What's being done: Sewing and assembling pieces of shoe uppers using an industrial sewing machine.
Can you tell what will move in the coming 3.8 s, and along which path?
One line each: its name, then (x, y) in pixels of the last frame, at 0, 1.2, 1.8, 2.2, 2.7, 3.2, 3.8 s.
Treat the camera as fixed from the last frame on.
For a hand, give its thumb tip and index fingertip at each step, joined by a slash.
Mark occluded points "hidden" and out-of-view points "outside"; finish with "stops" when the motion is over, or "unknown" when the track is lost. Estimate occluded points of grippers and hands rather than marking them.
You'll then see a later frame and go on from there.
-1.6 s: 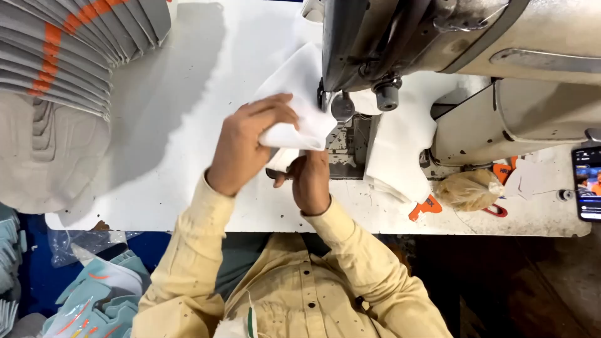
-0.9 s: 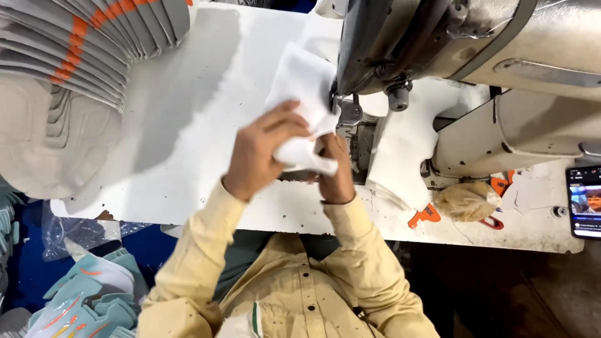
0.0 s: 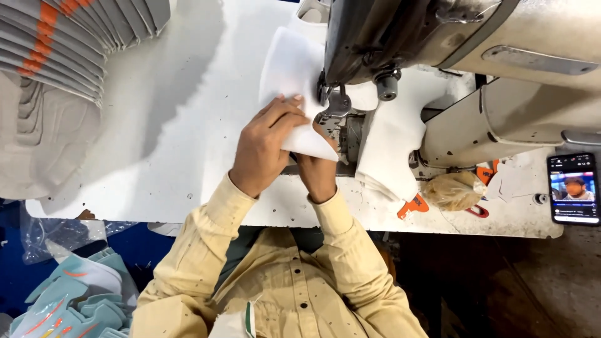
white and grey shoe upper with lining: (293, 89) (309, 99) (307, 91) (300, 86) (298, 75) (301, 65) (285, 99)
left hand: (289, 131)/(304, 121) (330, 146)/(332, 128) (306, 137)/(320, 116) (319, 128)/(319, 119) (314, 121)/(314, 109) (317, 107)/(311, 100) (317, 129)/(315, 115)
right hand: (294, 137)/(295, 122) (339, 138)/(343, 124) (327, 141)/(335, 123) (307, 149)/(304, 144) (304, 139)/(304, 143) (306, 122)/(303, 126) (325, 130)/(320, 131)

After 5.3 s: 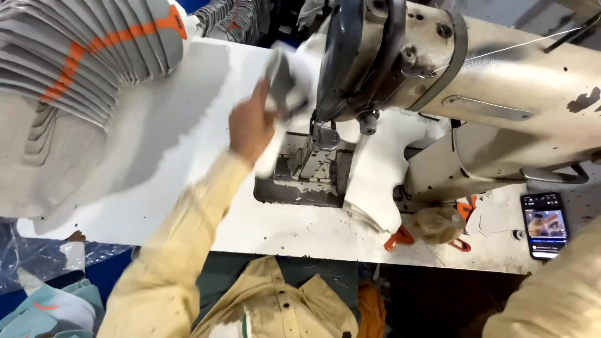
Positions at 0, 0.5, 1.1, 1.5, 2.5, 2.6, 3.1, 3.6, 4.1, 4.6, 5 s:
white and grey shoe upper with lining: (289, 83) (274, 96) stops
white shoe upper with blue stripes: hidden hidden (50, 168) (74, 190) (241, 163) (241, 163) (235, 169) (222, 178) (237, 173) stops
white fabric lining piece: hidden hidden hidden (377, 147) (383, 164) (373, 224) (275, 259) (292, 260) (241, 238) (232, 231) (233, 236)
left hand: (280, 106)/(271, 80) (185, 139)/(166, 123) (43, 224)/(26, 225) (75, 236)/(72, 235) (363, 194)/(362, 181) (335, 239)/(344, 226) (261, 251)/(258, 242) (281, 259)/(279, 250) (232, 232)/(228, 231) (219, 224)/(216, 224) (222, 225)/(218, 225)

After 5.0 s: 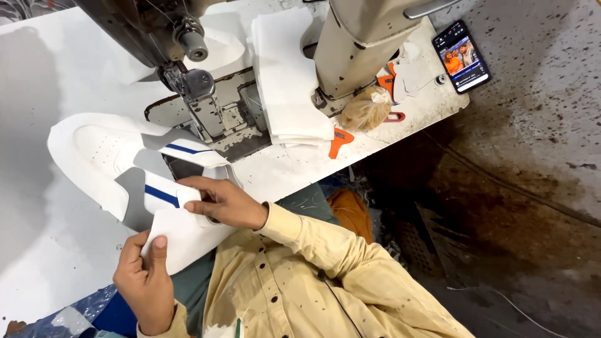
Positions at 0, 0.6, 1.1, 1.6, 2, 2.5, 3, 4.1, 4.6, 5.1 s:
white shoe upper with blue stripes: (139, 171) (144, 164) (133, 162) (125, 168) (121, 153) (122, 75) (123, 54) (122, 70) (113, 92) (139, 105)
white fabric lining piece: (183, 238) (184, 229) (190, 213) (192, 219) (188, 205) (183, 150) (170, 147) (168, 152) (186, 146) (212, 138)
left hand: (161, 235)/(160, 236) (163, 225)/(160, 222) (165, 216)/(158, 208) (172, 210)/(161, 205) (170, 198)/(125, 186) (168, 125)/(138, 91) (166, 111)/(160, 104) (162, 112)/(151, 105) (168, 123)/(146, 119) (176, 118)/(158, 117)
right hand: (187, 208)/(174, 186) (192, 203)/(177, 181) (222, 198)/(191, 168) (203, 191)/(190, 178) (201, 172)/(192, 167) (198, 108)/(208, 71) outside (407, 59)/(426, 19) (232, 156)/(233, 135) (249, 128)/(257, 120)

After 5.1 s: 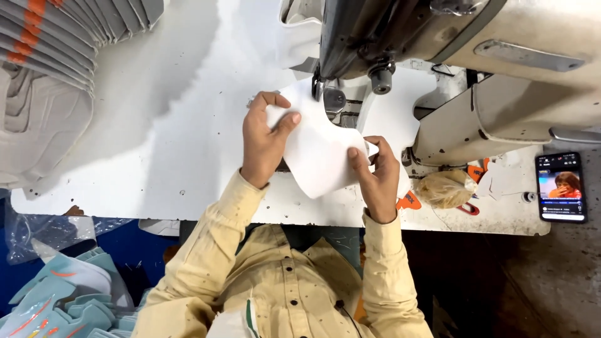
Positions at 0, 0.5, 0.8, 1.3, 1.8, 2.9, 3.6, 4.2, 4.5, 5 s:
white shoe upper with blue stripes: (286, 94) (266, 104) (316, 169) (309, 168) (316, 154) (273, 109) hidden hidden hidden (268, 142)
white fabric lining piece: (315, 143) (301, 123) (300, 124) (287, 109) (292, 117) (287, 75) (285, 89) (284, 84) (282, 88) (297, 118)
left hand: (298, 114)/(285, 107) (312, 176)/(310, 136) (301, 181)/(312, 156) (292, 154)/(278, 144) (302, 163)/(303, 145) (279, 93)/(288, 73) (282, 138)/(295, 121) (280, 125)/(294, 113) (286, 133)/(298, 115) (326, 163)/(330, 152)
right hand: (349, 149)/(356, 145) (328, 181)/(343, 157) (341, 170)/(329, 159) (337, 151)/(316, 157) (329, 149)/(320, 146) (297, 102)/(272, 94) (309, 123)/(296, 128) (289, 133)/(288, 118) (302, 134)/(297, 123) (344, 152)/(342, 139)

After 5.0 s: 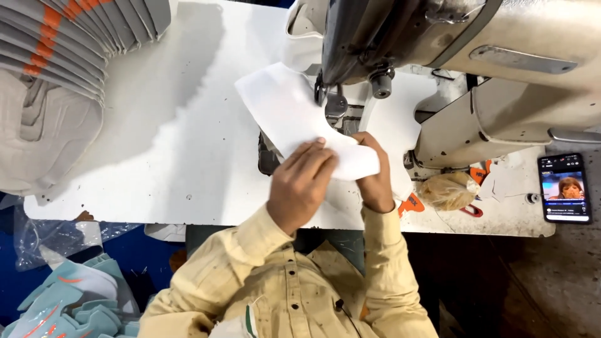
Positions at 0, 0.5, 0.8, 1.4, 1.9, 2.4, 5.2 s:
white shoe upper with blue stripes: (272, 146) (271, 121) (270, 114) (267, 103) (265, 82) (270, 122) (306, 42)
white fabric lining piece: (300, 122) (302, 101) (302, 93) (298, 84) (295, 65) (286, 99) hidden
left hand: (329, 166)/(332, 155) (319, 144)/(321, 129) (307, 130)/(310, 114) (305, 123)/(307, 117) (309, 108)/(302, 100) (311, 134)/(309, 117) (299, 163)/(288, 112)
right hand: (347, 155)/(345, 143) (324, 143)/(333, 128) (312, 145)/(321, 125) (302, 138)/(298, 138) (298, 122)/(290, 116) (319, 132)/(315, 125) (597, 162)/outside

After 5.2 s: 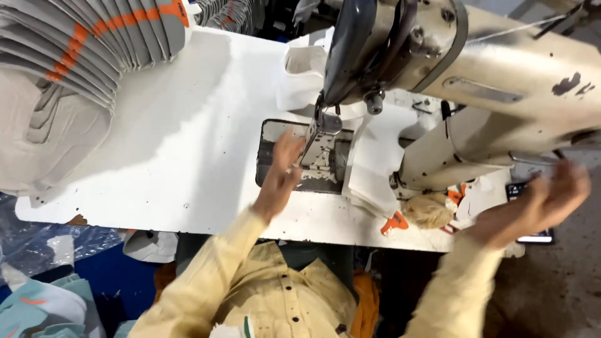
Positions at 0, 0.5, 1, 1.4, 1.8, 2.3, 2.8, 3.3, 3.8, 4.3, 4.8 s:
round metal bobbin cover: (330, 123) (330, 123) (330, 123) (330, 123) (334, 119) (356, 121) (353, 106) (378, 104) (349, 111) (351, 106) (349, 104)
left hand: (297, 172)/(288, 130) (300, 220)/(289, 192) (301, 226)/(293, 203) (297, 228)/(288, 208) (294, 227)/(288, 211) (295, 226)/(289, 213) (296, 225)/(290, 215) stops

